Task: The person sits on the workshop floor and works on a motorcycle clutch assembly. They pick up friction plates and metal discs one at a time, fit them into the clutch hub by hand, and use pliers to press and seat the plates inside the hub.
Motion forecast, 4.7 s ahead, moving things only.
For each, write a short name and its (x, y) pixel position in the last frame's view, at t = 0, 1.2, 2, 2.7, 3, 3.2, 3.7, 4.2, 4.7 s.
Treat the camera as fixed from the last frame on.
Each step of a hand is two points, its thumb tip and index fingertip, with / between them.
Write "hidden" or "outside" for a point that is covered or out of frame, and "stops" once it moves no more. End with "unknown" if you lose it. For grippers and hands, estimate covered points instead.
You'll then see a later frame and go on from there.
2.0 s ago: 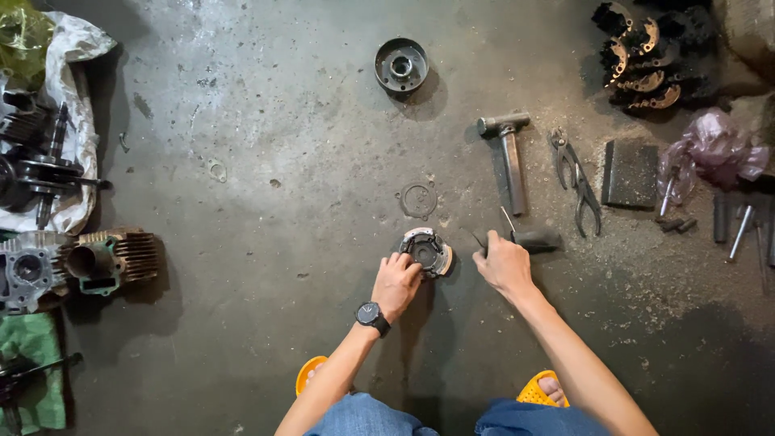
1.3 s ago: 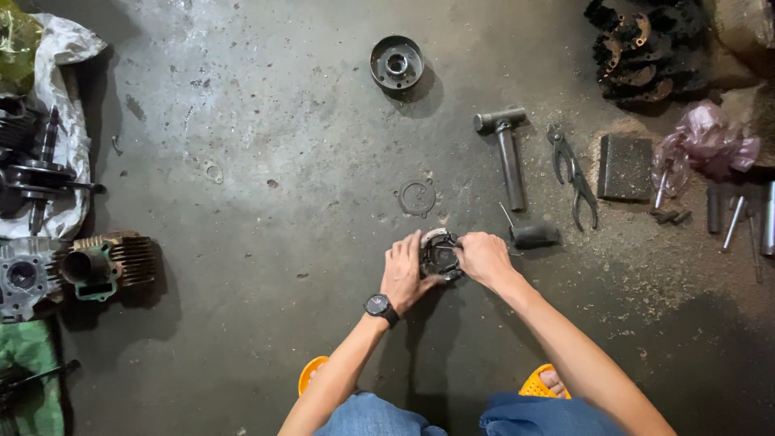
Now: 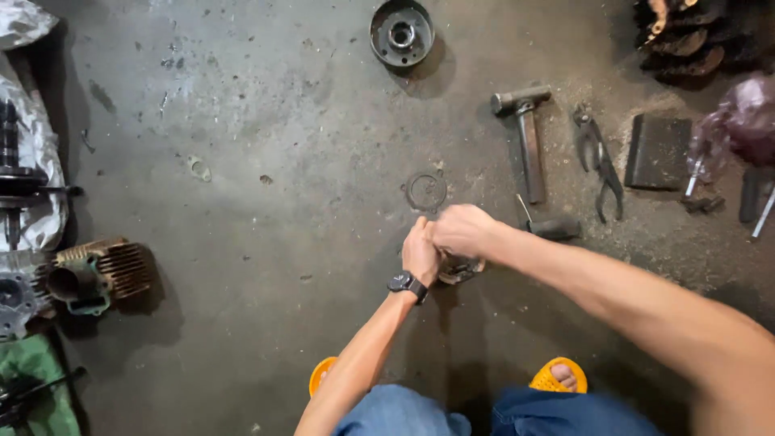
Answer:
thin metal spring hook tool: hidden (460, 240) hidden hidden (481, 244) (470, 243) (455, 248) hidden hidden
left hand: (434, 239)/(433, 235) (442, 247)/(426, 218) (442, 244)/(434, 231) (461, 293)/(476, 230) (466, 278)/(439, 249) (469, 286)/(443, 261) (450, 252)/(442, 227) (450, 248)/(440, 234) (450, 246)/(443, 231)
right hand: (448, 248)/(451, 243) (465, 249)/(467, 243) (461, 248)/(464, 249) (519, 252)/(527, 247) (491, 254)/(494, 247) (477, 251)/(480, 246) (464, 259)/(464, 255) (464, 255)/(465, 251) (456, 249)/(456, 239)

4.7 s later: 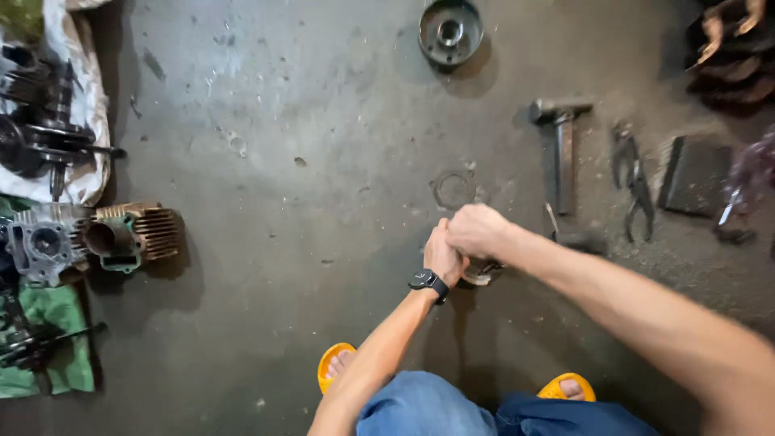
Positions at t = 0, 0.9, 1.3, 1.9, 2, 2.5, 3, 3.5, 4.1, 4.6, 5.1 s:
round centrifugal clutch shoe assembly: (478, 263) (446, 245) (466, 244) (473, 251) (474, 251) (465, 249) (478, 247) (478, 244) (481, 242) (480, 251) (479, 251)
thin metal spring hook tool: hidden (532, 299) (518, 266) (499, 258) (494, 253) (463, 230) (521, 235) (488, 242) (513, 245) (527, 242) (493, 243)
left hand: (462, 247)/(457, 232) (437, 240)/(432, 221) (450, 256)/(443, 228) (457, 254)/(449, 232) (459, 257)/(449, 235) (444, 252)/(442, 237) (476, 277)/(479, 226) (481, 261)/(481, 254) (461, 260)/(467, 255) (471, 281)/(489, 228) (448, 258)/(434, 225)
right hand: (468, 250)/(468, 240) (601, 184)/(610, 189) (522, 290)/(527, 279) (514, 265)/(520, 254) (503, 259)/(512, 251) (460, 252)/(465, 248) (512, 241)/(515, 232) (491, 262)/(491, 249) (506, 249)/(508, 240) (535, 246)/(534, 241) (498, 249)/(501, 242)

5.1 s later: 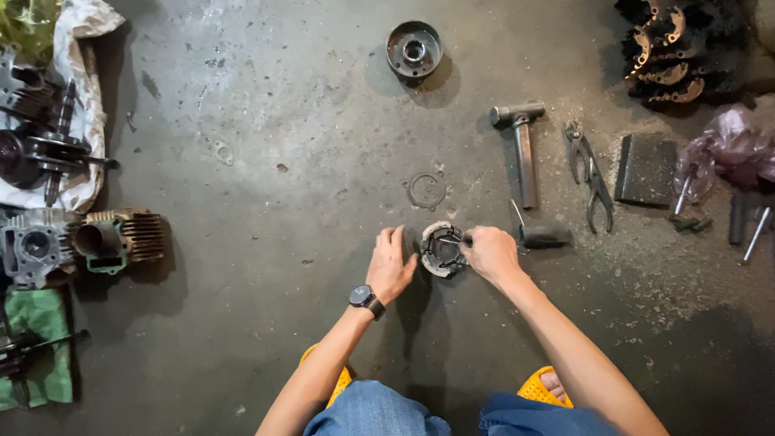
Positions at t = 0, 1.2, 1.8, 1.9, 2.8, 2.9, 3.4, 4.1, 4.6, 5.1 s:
thin metal spring hook tool: (457, 241) (444, 252) (470, 245) (476, 244) (509, 229) stops
slip-joint pliers: (578, 151) (578, 151) (578, 151) (578, 151) (572, 140) (578, 134) (493, 233) (485, 233) (500, 255) (482, 259)
left hand: (414, 256)/(400, 224) (431, 247)/(425, 236) (430, 241)/(427, 235) (433, 243)/(425, 233) (414, 257)/(406, 243) (420, 262)/(407, 241) (449, 272)/(448, 223) (467, 271)/(442, 222) (470, 268)/(441, 222) (465, 274)/(446, 225)
right hand: (462, 246)/(466, 241) (451, 257)/(452, 257) (456, 242)/(457, 234) (479, 252)/(484, 245) (558, 146)/(570, 146) (556, 149)/(562, 144) (487, 234)/(487, 222) (475, 227)/(480, 226) (484, 244)/(480, 238) (474, 251)/(476, 250)

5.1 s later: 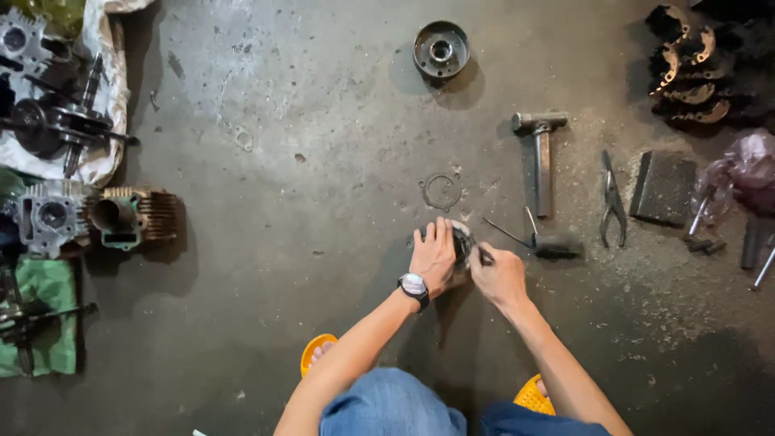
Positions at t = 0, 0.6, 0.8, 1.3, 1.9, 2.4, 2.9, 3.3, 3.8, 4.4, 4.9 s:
flat metal retaining ring plate: (441, 191) (441, 191) (441, 191) (441, 191) (441, 191) (444, 183) (467, 161) (470, 222) (446, 241) (443, 235) (443, 235)
slip-joint pliers: (481, 253) (479, 246) (490, 248) (496, 244) (512, 211) (519, 157) stops
left hand: (463, 271)/(448, 220) (462, 263)/(441, 215) (460, 262)/(440, 217) (455, 273)/(442, 218) (456, 261)/(438, 216) (433, 271)/(431, 221) (440, 269)/(432, 219) (416, 229)/(414, 223) (423, 235)/(417, 236) (416, 219)/(411, 219) (434, 192)/(432, 185)
right hand: (474, 246)/(475, 245) (471, 241)/(470, 239) (471, 233)/(468, 229) (487, 231)/(482, 222) (502, 209)/(509, 220) (453, 183)/(471, 181) (486, 167)/(495, 157) (489, 225)/(499, 217) (464, 240)/(474, 233) (505, 204)/(514, 199) (519, 180)/(527, 178)

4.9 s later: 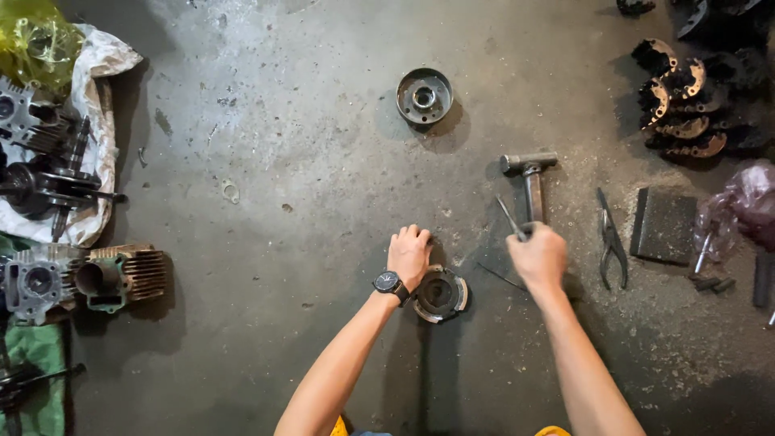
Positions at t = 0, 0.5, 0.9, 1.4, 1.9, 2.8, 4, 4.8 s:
round centrifugal clutch shoe assembly: (441, 293) (441, 293) (441, 293) (441, 293) (441, 293) (449, 292) (453, 268) (455, 272)
flat metal retaining ring plate: (441, 292) (441, 292) (441, 292) (441, 292) (441, 292) (447, 289) (453, 268) (453, 271)
slip-joint pliers: (513, 220) (503, 257) (440, 272) (443, 280) (444, 281) (470, 329) (471, 309) (471, 311)
left hand: (430, 247)/(428, 240) (437, 248)/(436, 246) (418, 254)/(420, 248) (429, 267)/(426, 261) (432, 273)/(427, 268) (445, 318)/(445, 258) (399, 271)/(393, 267) (430, 278)/(436, 285)
right hand: (517, 236)/(526, 233) (494, 266)/(492, 269) (443, 273)/(448, 280) (443, 282)/(454, 289) (447, 282)/(453, 289) (468, 336)/(473, 340) (462, 311)/(472, 325) (461, 313)/(470, 323)

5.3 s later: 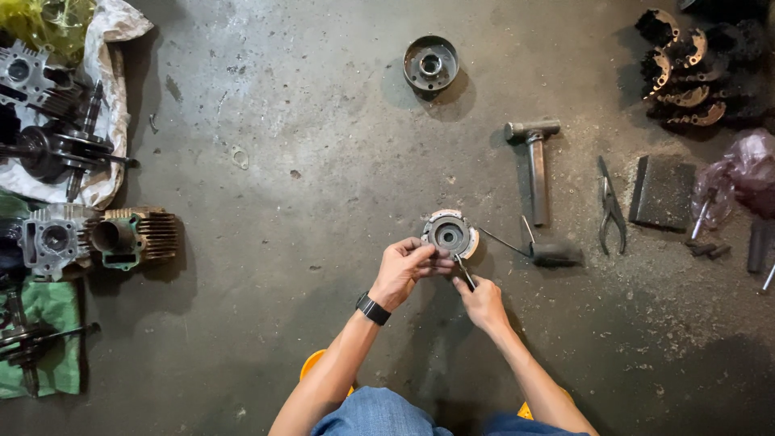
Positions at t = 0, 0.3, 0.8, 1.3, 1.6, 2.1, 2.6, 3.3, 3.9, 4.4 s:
slip-joint pliers: (466, 274) (465, 273) (466, 274) (467, 275) (467, 275) (462, 274) (463, 276) (465, 274) (479, 290) (476, 283)
left hand: (427, 245)/(432, 247) (432, 254)/(434, 247) (420, 249)/(424, 241) (417, 250)/(422, 245) (424, 254)/(427, 251) (447, 252)/(444, 249) (447, 254)/(445, 249) (446, 266)/(447, 248) (440, 273)/(442, 264) (437, 274)/(446, 262)
right hand: (456, 279)/(465, 289) (456, 279)/(464, 289) (458, 281)/(465, 287) (458, 281)/(467, 289) (458, 282)/(466, 287) (459, 284)/(463, 288) (459, 284)/(464, 286) (459, 281)/(465, 288) (474, 273)/(473, 287) (468, 268)/(467, 274)

